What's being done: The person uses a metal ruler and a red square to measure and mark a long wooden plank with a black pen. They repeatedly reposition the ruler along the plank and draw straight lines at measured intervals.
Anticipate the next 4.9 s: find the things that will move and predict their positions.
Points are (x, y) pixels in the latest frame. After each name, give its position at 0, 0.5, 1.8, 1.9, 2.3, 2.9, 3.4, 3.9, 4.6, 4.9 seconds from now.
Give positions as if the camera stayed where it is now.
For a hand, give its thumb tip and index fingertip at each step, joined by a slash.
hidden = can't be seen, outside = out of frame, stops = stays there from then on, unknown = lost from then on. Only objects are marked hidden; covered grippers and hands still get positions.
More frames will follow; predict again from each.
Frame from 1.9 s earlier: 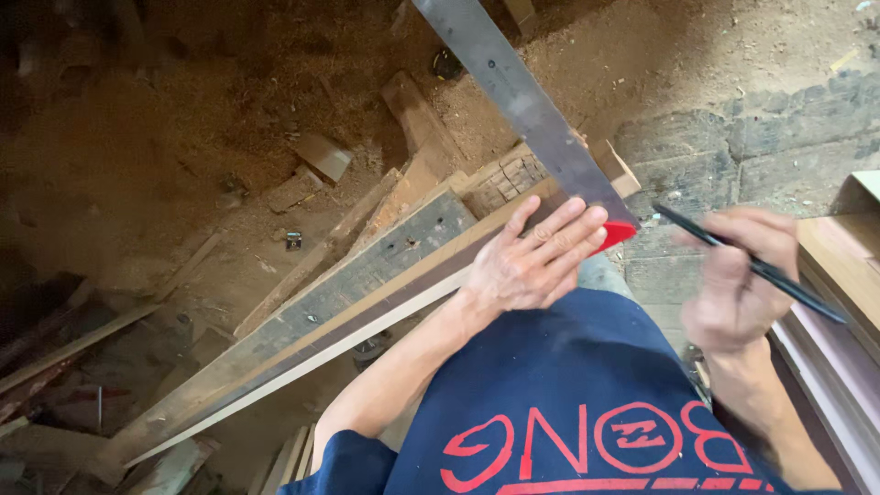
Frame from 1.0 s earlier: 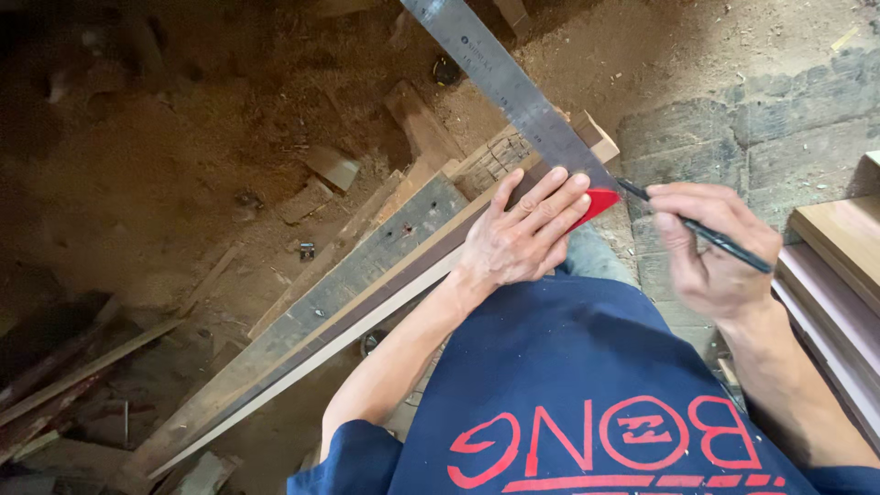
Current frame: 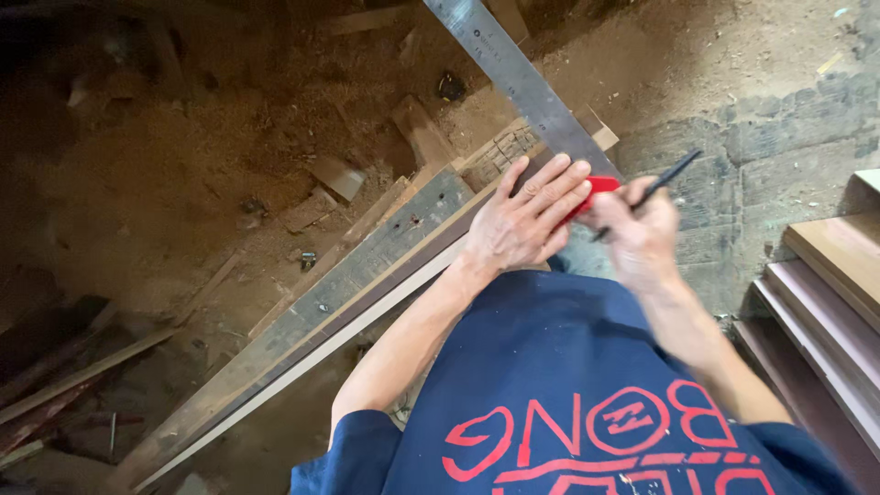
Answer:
metal try square with red handle: (545, 113) (472, 198) (457, 314) (459, 322) (499, 227) (534, 162) (528, 151) (514, 156) (515, 158) (556, 130)
black pen: (649, 193) (580, 234) (445, 367) (443, 372) (490, 273) (640, 156) (593, 159) (577, 166) (590, 175) (647, 140)
long pale wooden plank: (410, 272) (391, 287) (322, 305) (320, 310) (394, 267) stops
left hand: (569, 224)/(586, 180) (440, 293)/(385, 265) (348, 317)/(318, 287) (354, 324)/(323, 287) (435, 247)/(429, 226) (484, 140)/(484, 116) (480, 137)/(480, 117) (469, 144)/(470, 124) (470, 140)/(472, 120) (503, 114)/(504, 95)
right hand: (605, 198)/(632, 195) (539, 265)/(558, 238) (418, 362)/(442, 333) (403, 368)/(435, 333) (447, 270)/(468, 265) (665, 149)/(634, 147) (577, 146)/(577, 144) (560, 154)/(562, 153) (570, 158)/(570, 160) (633, 122)/(631, 126)

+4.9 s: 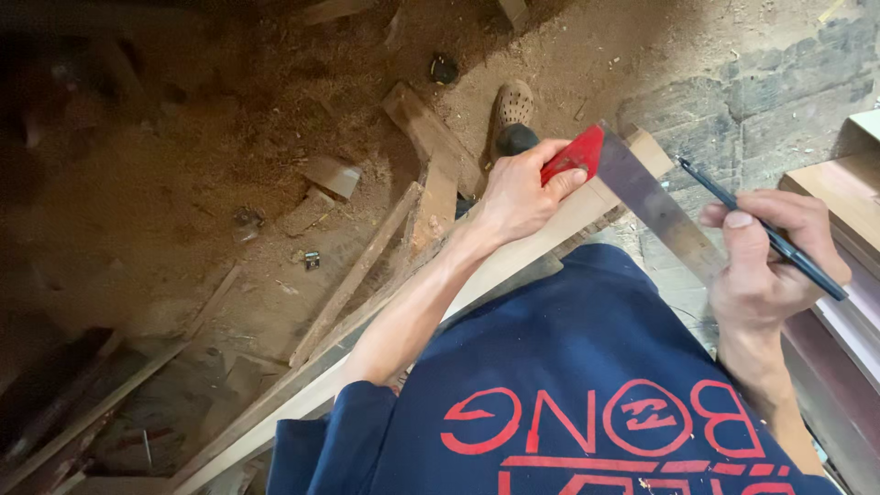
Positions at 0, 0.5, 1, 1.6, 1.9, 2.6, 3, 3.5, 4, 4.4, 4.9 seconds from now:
metal try square with red handle: (638, 190) (634, 184) (637, 192) (407, 315) (364, 376) (392, 366) (409, 331) (469, 300) (470, 298) (489, 285) (485, 281)
black pen: (763, 228) (710, 216) (765, 263) (564, 344) (444, 371) (501, 393) (488, 403) (564, 357) (597, 318) (546, 323) (522, 322)
left hand: (581, 176)/(572, 147) (584, 173)/(571, 146) (583, 169)/(572, 140) (360, 324)/(355, 299) (323, 387)/(320, 363) (347, 369)/(343, 347) (370, 326)/(369, 302) (429, 282)/(427, 256) (431, 280)/(430, 255) (455, 275)/(452, 249) (453, 274)/(449, 248)
right hand: (747, 210)/(742, 210) (691, 200)/(690, 202) (740, 241)/(745, 235) (552, 337)/(552, 339) (425, 373)/(441, 368) (505, 391)/(489, 382) (501, 406)/(485, 386) (566, 350)/(562, 340) (596, 311)/(597, 308) (534, 315)/(539, 308) (511, 310)/(516, 306)

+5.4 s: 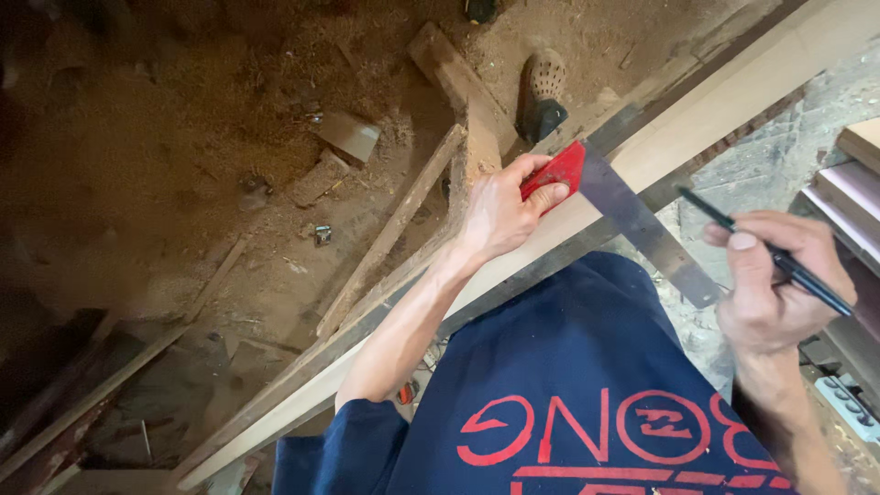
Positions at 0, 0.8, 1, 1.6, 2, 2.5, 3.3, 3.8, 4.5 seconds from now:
metal try square with red handle: (619, 206) (649, 166) (648, 164) (640, 194) (437, 312) (436, 361) (368, 358) (378, 354) (351, 340)
black pen: (765, 250) (742, 197) (742, 201) (783, 232) (465, 362) (465, 395) (421, 404) (429, 392) (437, 385)
left hand: (569, 187)/(552, 160) (605, 159)/(588, 130) (605, 158)/(589, 128) (579, 171)/(568, 133) (397, 316)/(393, 292) (392, 366)/(382, 343) (331, 352)/(330, 329) (345, 342)/(346, 317) (315, 327)/(318, 307)
right hand: (746, 233)/(743, 228) (725, 177)/(724, 178) (723, 180)/(722, 182) (740, 231)/(734, 217) (447, 361)/(450, 352) (449, 395)/(452, 381) (416, 397)/(413, 390) (421, 384)/(424, 380) (430, 377)/(433, 372)

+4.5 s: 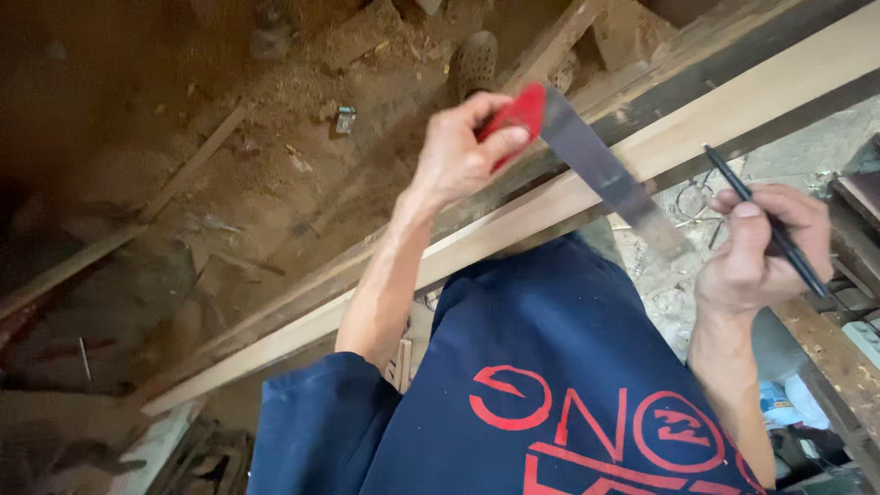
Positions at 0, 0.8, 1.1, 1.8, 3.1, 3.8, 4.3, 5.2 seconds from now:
metal try square with red handle: (588, 158) (503, 221) (471, 257) (459, 265) (455, 261) (485, 245) (484, 243) (416, 327)
black pen: (767, 221) (635, 266) (578, 316) (501, 306) (483, 314) (520, 305) (517, 290) (490, 358)
left hand: (526, 133)/(523, 107) (449, 217)/(442, 190) (421, 251)/(412, 227) (422, 250)/(419, 222) (423, 250)/(418, 225) (453, 235)/(448, 206) (454, 233)/(447, 205) (372, 326)/(364, 305)
right hand: (752, 210)/(756, 203) (620, 255)/(625, 245) (563, 308)/(566, 303) (490, 294)/(493, 292) (475, 299)/(477, 298) (512, 293)/(515, 291) (507, 278)/(511, 275) (479, 351)/(483, 341)

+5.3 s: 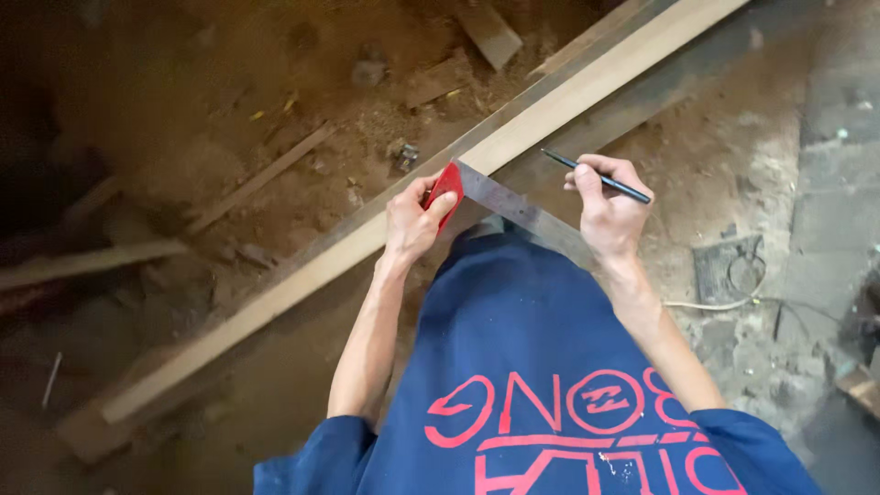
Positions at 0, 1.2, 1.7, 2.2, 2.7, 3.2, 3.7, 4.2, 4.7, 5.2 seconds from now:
metal try square with red handle: (498, 198) (318, 268) (288, 259) (270, 277) (262, 301) (259, 310) (263, 304) (262, 305) (262, 302) (281, 299)
black pen: (595, 176) (373, 285) (374, 294) (339, 293) (320, 315) (255, 324) (251, 328) (258, 328) (255, 325) (270, 324)
left hand: (452, 192)/(445, 179) (286, 254)/(292, 238) (259, 245)/(263, 231) (242, 265)/(245, 251) (226, 290)/(227, 274) (238, 295)/(248, 278) (243, 295)/(252, 277) (242, 295)/(250, 278) (242, 294)/(249, 278) (256, 284)/(265, 268)
right hand: (582, 156)/(582, 151) (369, 277)/(373, 271) (368, 288)/(378, 283) (331, 286)/(343, 280) (313, 309)/(318, 303) (252, 321)/(257, 316) (249, 327)/(254, 323) (254, 325)/(260, 322) (251, 321)/(257, 319) (268, 325)/(273, 318)

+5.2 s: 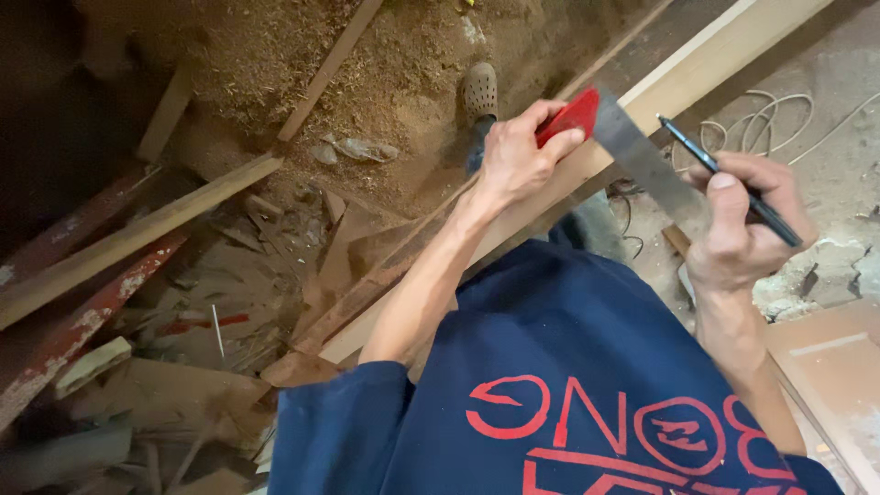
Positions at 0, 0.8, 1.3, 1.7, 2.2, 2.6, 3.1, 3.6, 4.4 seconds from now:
metal try square with red handle: (631, 150) (631, 141) (629, 137) (567, 114) (405, 368) (363, 331) (368, 353) (362, 345) (356, 346)
black pen: (729, 180) (702, 168) (691, 164) (795, 182) (449, 320) (335, 288) (338, 300) (333, 302) (321, 310)
left hand: (578, 136)/(566, 109) (585, 130)/(572, 105) (586, 129)/(571, 105) (529, 175)/(507, 158) (473, 334)/(434, 361) (389, 312)/(373, 332) (350, 299)/(329, 332) (353, 290)/(334, 324) (342, 297)/(329, 325)
right hand: (731, 182)/(725, 169) (700, 164)/(695, 161) (693, 163)/(687, 160) (769, 152)/(741, 166) (439, 339)/(464, 331) (355, 295)/(352, 298) (348, 304)/(346, 303) (340, 308)/(343, 305) (330, 317)/(329, 311)

